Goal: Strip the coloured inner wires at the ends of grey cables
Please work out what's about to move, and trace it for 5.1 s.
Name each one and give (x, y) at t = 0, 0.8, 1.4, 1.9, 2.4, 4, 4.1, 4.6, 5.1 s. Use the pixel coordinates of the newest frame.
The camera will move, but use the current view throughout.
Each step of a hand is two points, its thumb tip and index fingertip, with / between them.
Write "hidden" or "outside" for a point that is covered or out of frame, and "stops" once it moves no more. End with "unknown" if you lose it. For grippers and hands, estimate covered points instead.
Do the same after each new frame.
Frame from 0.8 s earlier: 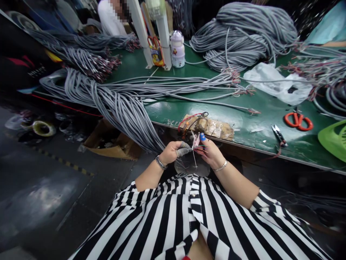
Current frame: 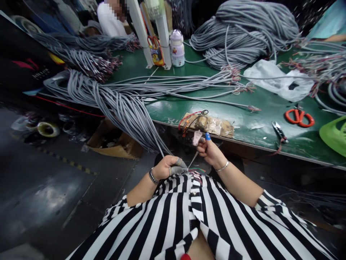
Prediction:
grey cable with coloured wires: (178, 168) (184, 156) (180, 163) (174, 163) (175, 157) hidden hidden hidden hidden
grey cable with coloured wires: (208, 100) (208, 100) (208, 100) (208, 100) (207, 98) (167, 173) (170, 172) (175, 168) (175, 164)
left hand: (185, 169)/(185, 170) (189, 159)/(188, 158) (186, 164)/(187, 164) (177, 150)/(181, 146) (186, 102)/(190, 93) (178, 166)/(177, 170) (180, 167)/(180, 170) (185, 166)/(182, 168) (183, 160)/(181, 163)
right hand: (206, 131)/(199, 141) (201, 127)/(193, 138) (206, 130)/(200, 140) (230, 132)/(225, 137) (243, 117)/(235, 123) unknown

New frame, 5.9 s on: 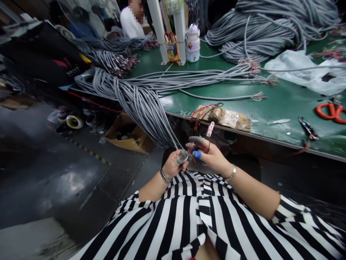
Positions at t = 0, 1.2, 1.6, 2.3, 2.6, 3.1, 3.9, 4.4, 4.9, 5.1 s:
grey cable with coloured wires: (183, 157) (185, 161) (179, 151) (183, 152) (186, 154) (187, 157) (183, 150) (184, 152) stops
left hand: (186, 156)/(187, 159) (186, 162)/(189, 162) (179, 152)/(183, 155) (183, 154)/(185, 157) (190, 156)/(189, 157) (191, 159)/(190, 159) (188, 149)/(186, 149) (191, 152)/(188, 151) stops
right hand: (194, 154)/(192, 144) (207, 145)/(210, 150) (195, 156)/(189, 146) (196, 148)/(195, 150) (203, 151)/(199, 150) (204, 155)/(200, 155) (205, 159)/(197, 155) (199, 151)/(200, 147) (194, 152)/(195, 150) (195, 152)/(195, 150)

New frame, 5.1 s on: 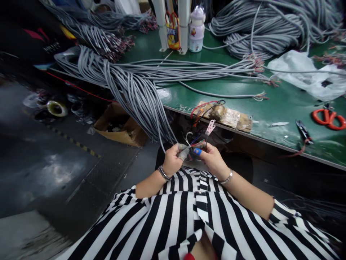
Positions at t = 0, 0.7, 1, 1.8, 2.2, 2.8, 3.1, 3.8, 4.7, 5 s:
grey cable with coloured wires: (184, 151) (185, 151) (185, 149) (196, 138) (198, 136) (200, 138) (197, 141) (195, 146) (195, 148) (190, 154)
left hand: (189, 150)/(188, 150) (191, 150)/(188, 150) (190, 148)/(188, 149) (202, 139)/(200, 139) (203, 136)/(201, 138) (206, 139)/(202, 142) (204, 143)/(200, 145) (203, 148)/(200, 147) (202, 148)/(199, 150) (196, 155)/(194, 155)
right hand: (193, 150)/(194, 148) (194, 152)/(193, 148) (195, 153)/(196, 152) (216, 124)/(209, 136) (217, 120)/(210, 133) (216, 117)/(207, 127) (221, 120)/(210, 131) (214, 120)/(211, 131) (220, 118)/(208, 129) (221, 122)/(214, 133)

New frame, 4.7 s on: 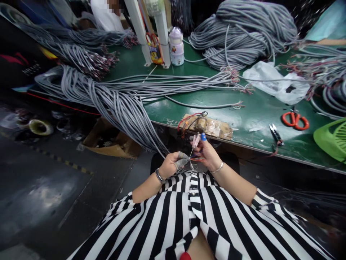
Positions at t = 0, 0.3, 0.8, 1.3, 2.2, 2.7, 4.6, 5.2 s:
grey cable with coloured wires: (183, 161) (179, 167) (178, 163) (181, 159) (175, 162) (181, 166) (181, 168) (182, 148)
left hand: (189, 161)/(188, 161) (184, 168)/(184, 167) (181, 165)/(182, 162) (178, 161)/(179, 158) (176, 167)/(179, 167) (184, 169)/(183, 170) (187, 167)/(185, 170) (186, 148)/(186, 151)
right hand: (202, 131)/(194, 141) (204, 134)/(200, 144) (195, 162)/(194, 152) (194, 161)/(195, 162) (183, 168)/(178, 165) (206, 143)/(206, 150) (206, 135)/(199, 145) (199, 132)/(198, 142)

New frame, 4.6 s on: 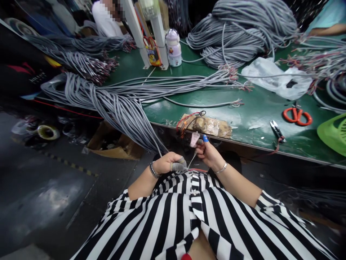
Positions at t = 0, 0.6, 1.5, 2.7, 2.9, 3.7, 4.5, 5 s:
grey cable with coloured wires: (181, 168) (181, 148) (184, 149) (168, 155) (168, 155) (168, 155) hidden hidden
grey cable with coloured wires: hidden hidden hidden hidden (160, 96) (210, 125) (169, 166) (177, 166)
left hand: (185, 167)/(184, 169) (184, 148)/(185, 150) (189, 149)/(187, 152) (164, 115)/(166, 111) (161, 99)/(159, 94) (199, 131)/(193, 131) (174, 162)/(179, 165) (186, 164)/(183, 168)
right hand: (204, 134)/(198, 144) (197, 131)/(196, 141) (201, 131)/(195, 141) unknown

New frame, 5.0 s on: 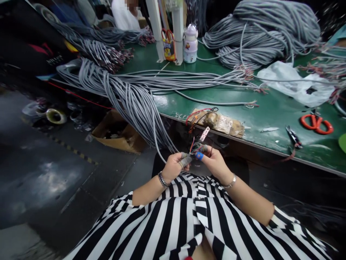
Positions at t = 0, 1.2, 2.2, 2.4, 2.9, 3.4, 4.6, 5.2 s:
grey cable with coloured wires: (184, 160) (174, 157) (172, 157) (174, 158) (182, 165) (191, 147) (192, 155) (190, 149)
left hand: (193, 158)/(189, 163) (175, 154)/(179, 161) (172, 154)/(177, 161) (175, 155)/(178, 161) (184, 166)/(187, 170) (195, 150)/(196, 148) (199, 158)/(199, 158) (196, 153)/(196, 152)
right hand: (195, 154)/(196, 153) (187, 153)/(183, 141) (196, 151)/(194, 155) (190, 169)/(187, 166) (197, 154)/(199, 157) (218, 133)/(210, 145) (215, 126)/(208, 139) (210, 126)/(206, 137)

